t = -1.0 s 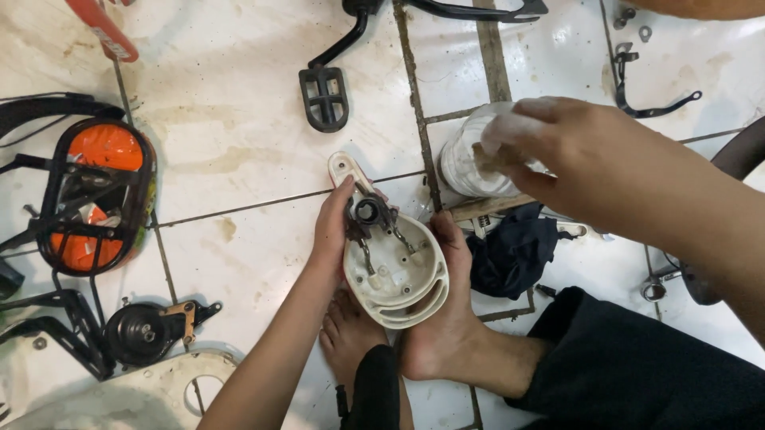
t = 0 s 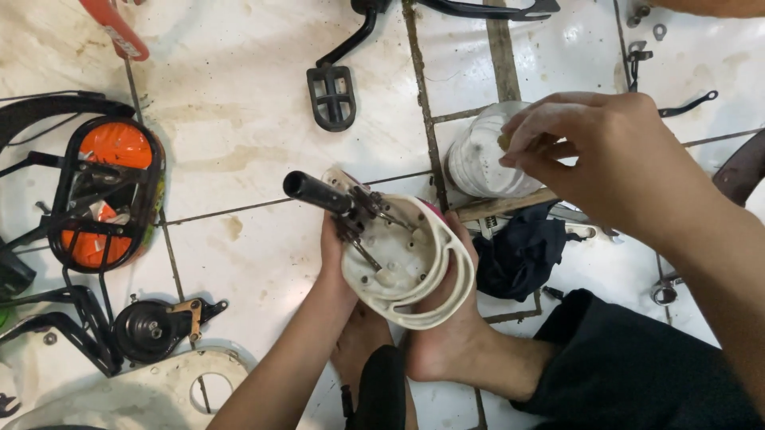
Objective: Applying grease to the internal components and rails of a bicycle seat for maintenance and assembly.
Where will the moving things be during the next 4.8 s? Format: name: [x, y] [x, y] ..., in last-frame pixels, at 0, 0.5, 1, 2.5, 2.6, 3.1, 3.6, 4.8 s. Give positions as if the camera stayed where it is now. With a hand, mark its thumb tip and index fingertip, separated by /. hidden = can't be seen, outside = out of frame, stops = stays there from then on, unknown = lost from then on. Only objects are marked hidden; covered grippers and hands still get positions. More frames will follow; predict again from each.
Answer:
white and pink bicycle seat with post: [392, 251] [419, 239] [421, 239] [422, 239] [423, 240] [422, 240] [424, 239] [418, 233]
small yellow sponge: [508, 141] [514, 144] hidden hidden hidden hidden hidden [473, 259]
left hand: [343, 186]/[377, 192] [364, 187]/[397, 192] [365, 193]/[397, 197] [349, 203]/[380, 206] [350, 203]/[379, 207] [349, 205]/[381, 205] [348, 203]/[383, 204] [428, 279]/[416, 279]
right hand: [525, 162]/[523, 151] [515, 162]/[498, 124] [517, 156]/[496, 148] [501, 232]/[482, 221] [500, 233]/[480, 222] [499, 225]/[482, 218] [498, 221]/[480, 210] [471, 273]/[473, 243]

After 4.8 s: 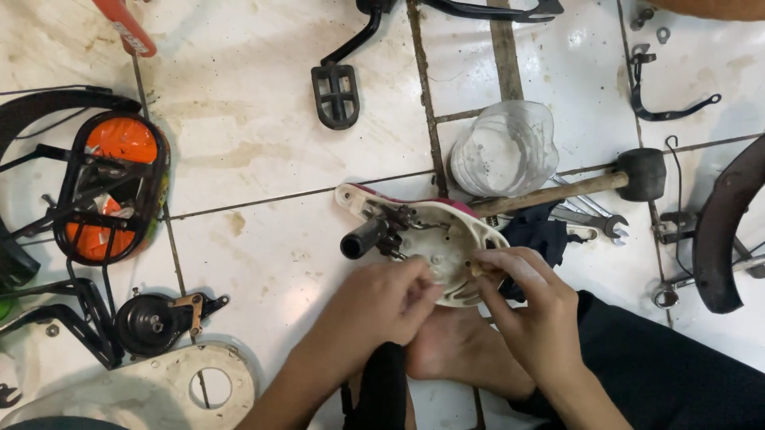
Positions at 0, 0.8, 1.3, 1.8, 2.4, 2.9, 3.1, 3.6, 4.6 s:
small yellow sponge: [480, 270] [444, 301] [441, 307] [454, 294] hidden hidden hidden hidden [522, 282]
left hand: [435, 291]/[422, 290] [431, 305]/[433, 296] [428, 324]/[434, 309] [450, 302]/[459, 285] [450, 307]/[465, 293] [448, 296]/[471, 259] [452, 296]/[471, 267] [485, 311]/[495, 304] [466, 320]/[462, 277]
right hand: [478, 284]/[481, 254] [480, 291]/[494, 236] [491, 268]/[497, 217] [492, 261]/[497, 212] [491, 256]/[490, 218] [494, 256]/[488, 219] [494, 255]/[490, 224] [508, 252]/[477, 251] [512, 302]/[516, 269]

